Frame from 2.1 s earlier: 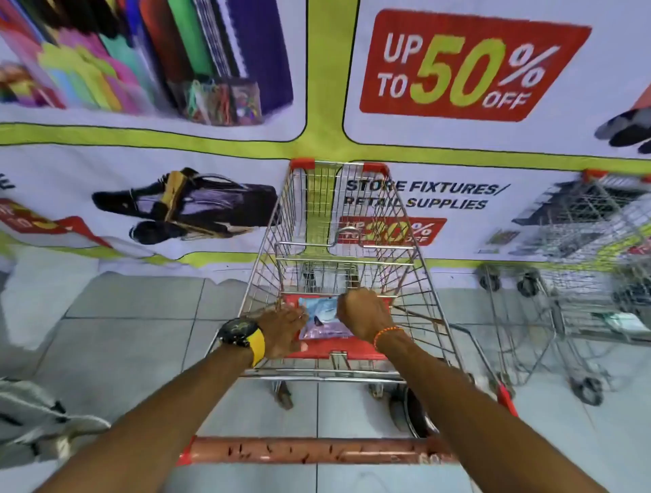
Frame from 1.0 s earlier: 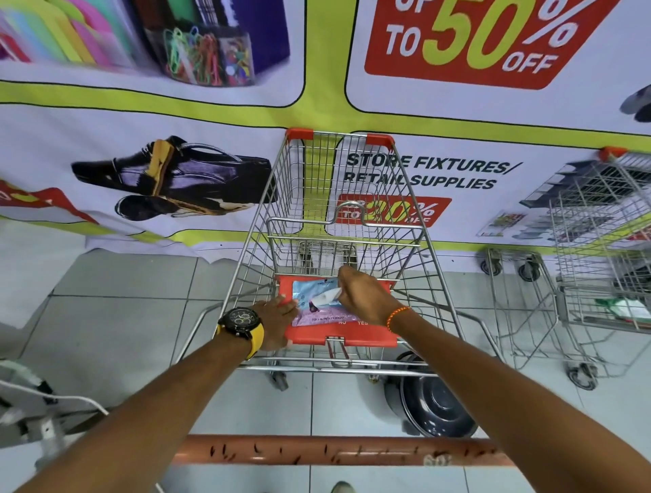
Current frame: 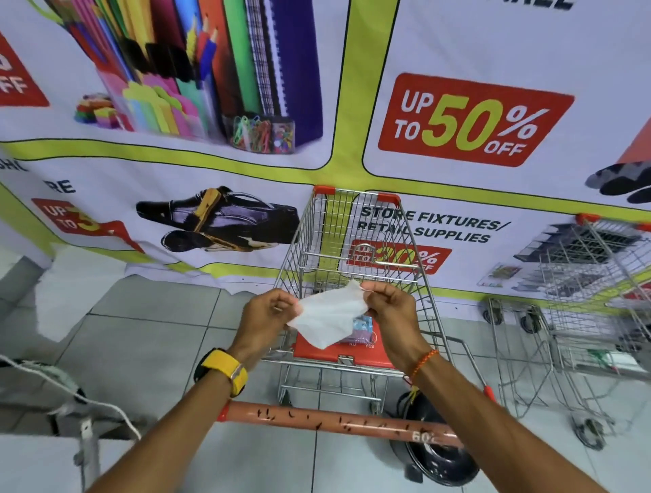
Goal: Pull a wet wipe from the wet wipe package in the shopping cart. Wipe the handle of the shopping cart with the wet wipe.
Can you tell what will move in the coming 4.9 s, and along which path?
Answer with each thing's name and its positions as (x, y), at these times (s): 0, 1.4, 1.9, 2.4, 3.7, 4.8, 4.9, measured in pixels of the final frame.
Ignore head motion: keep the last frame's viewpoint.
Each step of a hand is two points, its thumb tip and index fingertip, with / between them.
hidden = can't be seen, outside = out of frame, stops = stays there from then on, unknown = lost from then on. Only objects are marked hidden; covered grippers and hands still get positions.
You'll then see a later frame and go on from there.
white wet wipe: (329, 315) (287, 356) (283, 428) (299, 429) (339, 420) (354, 425) (321, 421)
left hand: (302, 309)/(298, 308) (274, 311)/(276, 322) (249, 403)/(232, 415) (249, 365)/(261, 355) (248, 350)/(255, 328) (251, 356)/(257, 327) (249, 356)/(255, 328)
right hand: (365, 298)/(359, 290) (325, 339)/(314, 326) (320, 387)/(338, 411) (267, 408)/(268, 407) (278, 413)/(281, 398) (298, 417)/(296, 408) (257, 415)/(260, 402)

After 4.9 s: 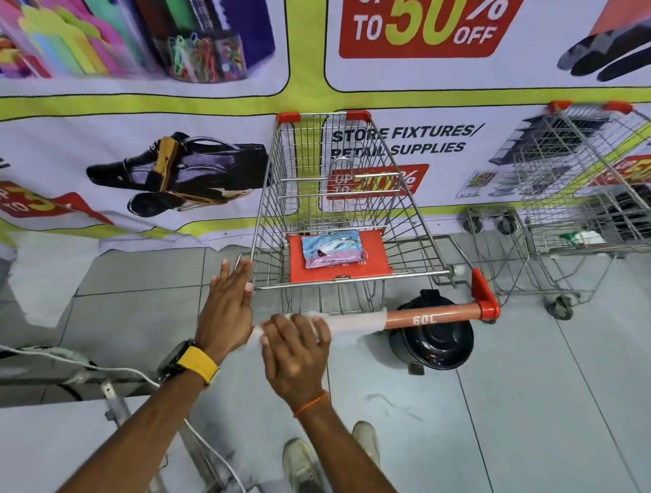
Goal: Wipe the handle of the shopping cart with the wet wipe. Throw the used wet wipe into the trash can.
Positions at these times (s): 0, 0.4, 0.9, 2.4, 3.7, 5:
white wet wipe: (328, 326) (463, 310) (328, 322) (459, 315) (585, 317) outside
left hand: (246, 284)/(246, 258) (245, 283)/(244, 259) (249, 282)/(247, 257) (267, 283)/(261, 260) (492, 286)/(473, 245) (551, 286)/(528, 260)
right hand: (267, 332)/(267, 321) (430, 303)/(416, 299) (268, 329)/(266, 314) (426, 301)/(424, 287) (567, 320)/(567, 314) (629, 328)/(629, 316)

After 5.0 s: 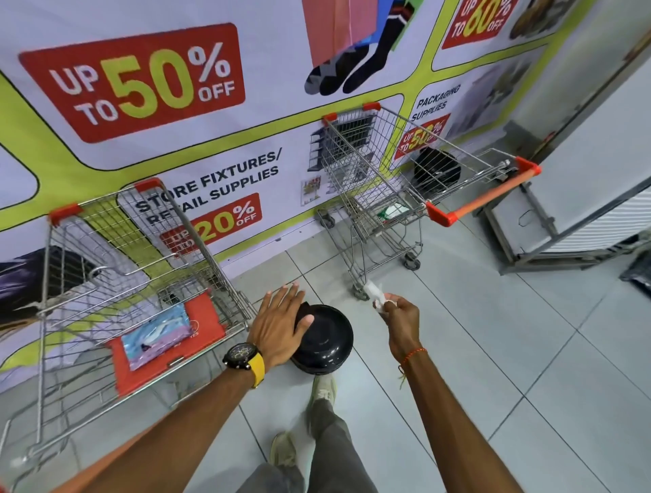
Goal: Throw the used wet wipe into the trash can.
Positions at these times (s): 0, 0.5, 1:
white wet wipe: (375, 295) (367, 297) (330, 345)
right hand: (381, 309)/(378, 301) (364, 320)/(364, 317) (369, 334)/(357, 323)

